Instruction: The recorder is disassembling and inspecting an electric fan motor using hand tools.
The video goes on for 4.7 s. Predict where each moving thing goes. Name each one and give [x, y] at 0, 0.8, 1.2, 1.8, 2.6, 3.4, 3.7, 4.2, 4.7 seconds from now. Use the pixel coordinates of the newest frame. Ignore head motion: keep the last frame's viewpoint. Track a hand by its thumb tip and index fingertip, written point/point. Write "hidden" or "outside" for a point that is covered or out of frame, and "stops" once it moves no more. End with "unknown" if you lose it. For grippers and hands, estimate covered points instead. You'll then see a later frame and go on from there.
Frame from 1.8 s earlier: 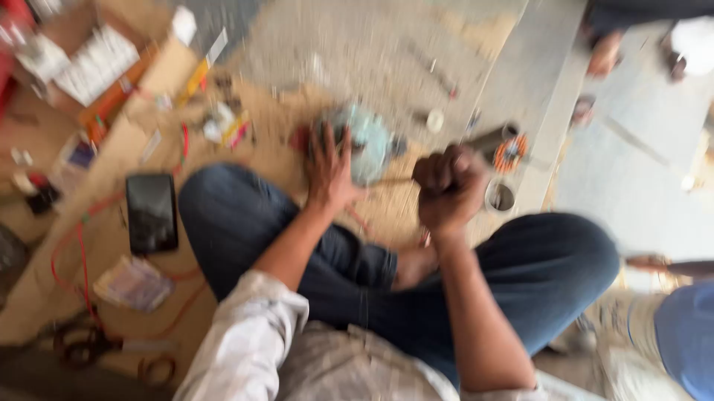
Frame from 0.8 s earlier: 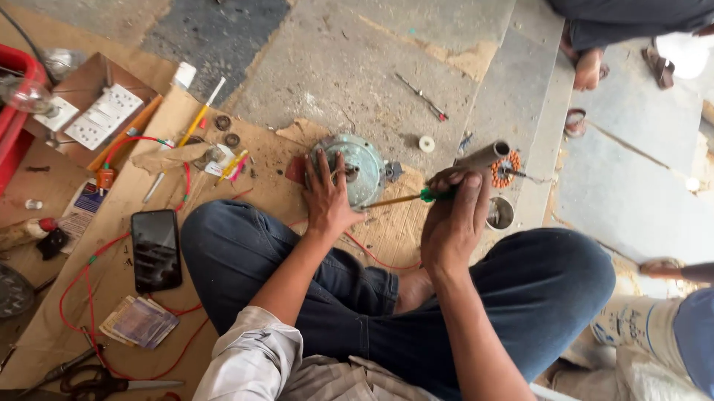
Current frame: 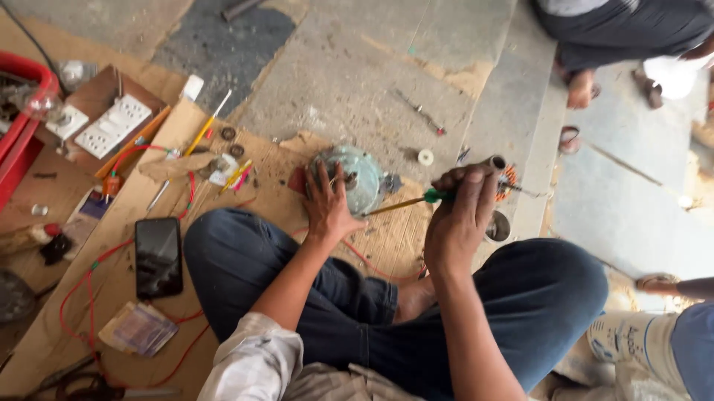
green-handled screwdriver: [419, 200] [411, 215] [393, 211] [402, 202] [401, 202] [399, 190] [406, 200] [411, 182] [423, 172]
grey-green motor housing with copper-coloured ring: [346, 180] [343, 182] [339, 179] [340, 175] [336, 173] [336, 170] [338, 171] [338, 167] [329, 160]
left hand: [366, 227]/[336, 162] [358, 229]/[331, 162] [355, 227]/[328, 159] [358, 222]/[329, 154] [350, 220]/[323, 151] [352, 221]/[324, 150] [351, 221]/[326, 150] [355, 215]/[325, 147] [350, 203]/[317, 170]
right hand: [479, 174]/[466, 178] [458, 187]/[448, 209] [424, 187]/[434, 220] [446, 167]/[432, 189] [438, 175]/[434, 206] [425, 168]/[406, 179] [453, 176]/[432, 182] [406, 187]/[418, 153] [425, 187]/[429, 147]

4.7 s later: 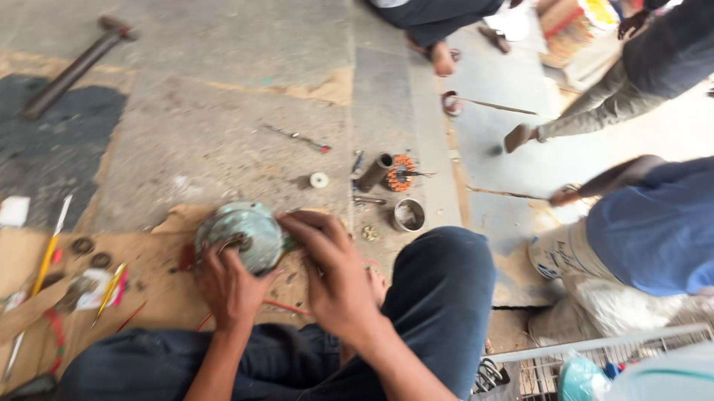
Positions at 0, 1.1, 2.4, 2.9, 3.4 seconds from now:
green-handled screwdriver: [288, 245] [282, 255] [654, 288] [487, 345] [469, 367]
grey-green motor housing with copper-coloured ring: [240, 238] [250, 221] stops
left hand: [282, 270]/[234, 251] [278, 276]/[272, 266] [125, 269]/[117, 268] unknown
right hand: [300, 256]/[280, 221] [282, 268]/[280, 226] outside [486, 306]/[490, 273] [452, 338]/[460, 303]

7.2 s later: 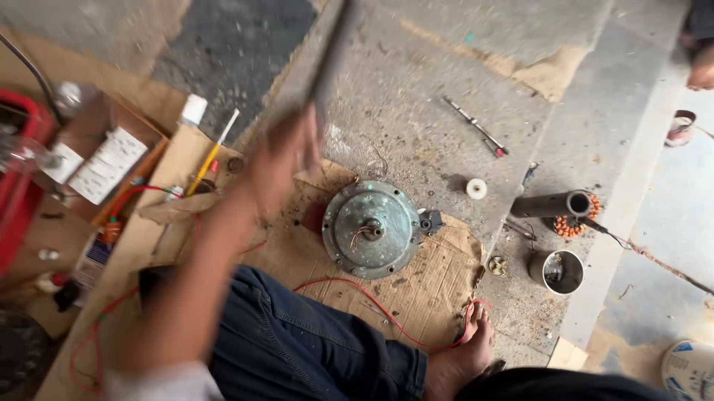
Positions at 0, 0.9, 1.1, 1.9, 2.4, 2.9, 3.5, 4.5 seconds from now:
metal-handled hammer: [332, 56] [464, 278] [432, 264] [436, 255] [418, 251] [498, 266] [424, 288] [425, 311]
grey-green motor housing with copper-coloured ring: [370, 228] [374, 195] [367, 203] [353, 198] [352, 194] [328, 164] [248, 158] [292, 159]
copper-wound stator with shaft: hidden hidden hidden hidden hidden hidden [248, 161] [275, 177]
left hand: [319, 124]/[322, 138] [387, 198]/[381, 180] [380, 202]/[378, 188] [368, 199]/[362, 186] [368, 196]/[363, 182] [279, 156]/[295, 145] [213, 158]/[237, 132] [264, 155]/[293, 137]

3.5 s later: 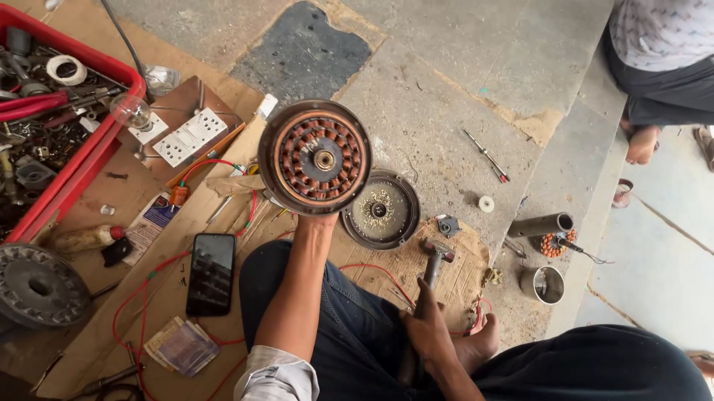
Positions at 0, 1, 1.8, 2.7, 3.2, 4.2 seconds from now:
grey-green motor housing with copper-coloured ring: [316, 157] [340, 165] [342, 171] [319, 171] [360, 165] [373, 139]
shallow round motor cover: [380, 209] [380, 209] [380, 209] [434, 164] [453, 143] [453, 143]
copper-wound stator with shaft: [320, 158] [343, 171] [349, 176] [323, 173] [365, 169] [375, 136]
left hand: [292, 152]/[317, 134] [323, 158]/[348, 146] [325, 160]/[351, 147] [307, 169]/[329, 154] [343, 157]/[369, 146] [331, 134]/[334, 137]
right hand: [404, 307]/[422, 276] [342, 187]/[355, 170] [343, 195]/[375, 154] [464, 182]/[460, 184] [473, 166]/[472, 173] [420, 139]/[403, 147]

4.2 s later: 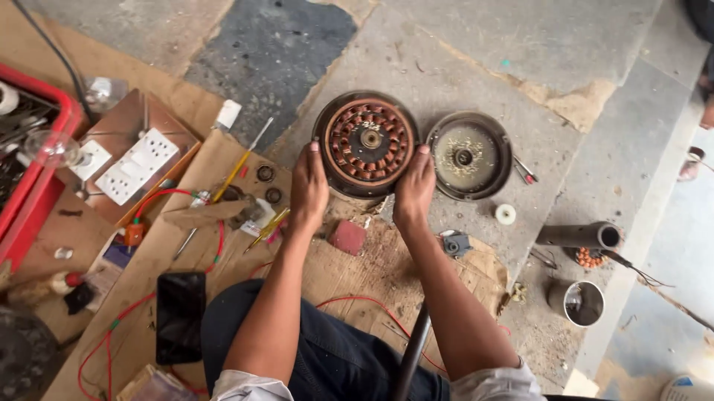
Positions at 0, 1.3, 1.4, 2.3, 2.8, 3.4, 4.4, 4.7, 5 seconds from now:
grey-green motor housing with copper-coloured ring: [366, 145] [351, 153] [349, 152] [332, 126] [294, 76] [313, 99] stops
copper-wound stator with shaft: [369, 139] [376, 144] [374, 138] [446, 152] [425, 202] [429, 217] [379, 197] stops
left hand: [311, 143]/[318, 139] [314, 140]/[314, 145] [313, 139]/[313, 142] [282, 123]/[295, 141] [283, 114]/[286, 100] [374, 253]/[368, 166] [342, 221]/[363, 188] [340, 217]/[362, 191] [345, 222]/[367, 194]
right hand: [424, 144]/[405, 147] [385, 139]/[425, 110] [361, 157]/[397, 92] [464, 117]/[450, 120] [503, 206]/[415, 174] [518, 238]/[415, 178] [391, 211]/[387, 200] [396, 207]/[386, 207] [405, 208]/[390, 204]

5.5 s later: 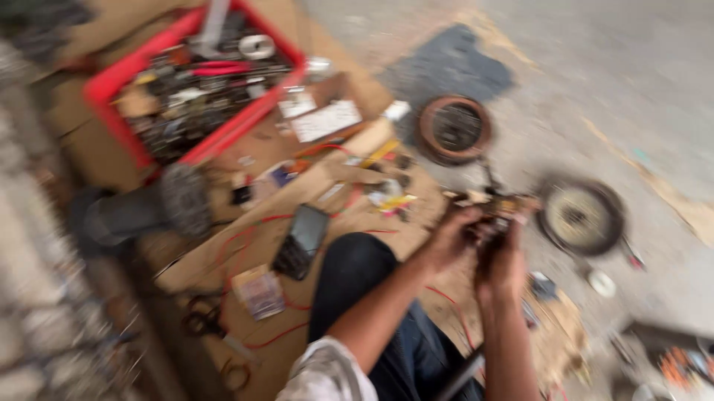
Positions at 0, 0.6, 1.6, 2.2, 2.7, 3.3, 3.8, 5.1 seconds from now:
copper-wound stator with shaft: [493, 205] [497, 205] [500, 226] [501, 230] [503, 232] [501, 224] [478, 200] [501, 191]
short steel pipe: [669, 340] [669, 340] [669, 340] [669, 340] [669, 340] [669, 340] [669, 340] [558, 239]
left hand: [477, 209]/[484, 204] [471, 210]/[474, 189] [490, 243]/[483, 187] [489, 248]/[487, 187] [494, 252]/[493, 189] [483, 226]/[481, 185] [438, 193]/[479, 188] [483, 209]/[486, 164]
right hand: [515, 217]/[502, 213] [490, 223]/[501, 223] [511, 216]/[537, 205] [519, 217]/[536, 196] [507, 217]/[532, 209] [578, 215]/[559, 213] [605, 198]/[624, 198] [545, 232]/[572, 219]

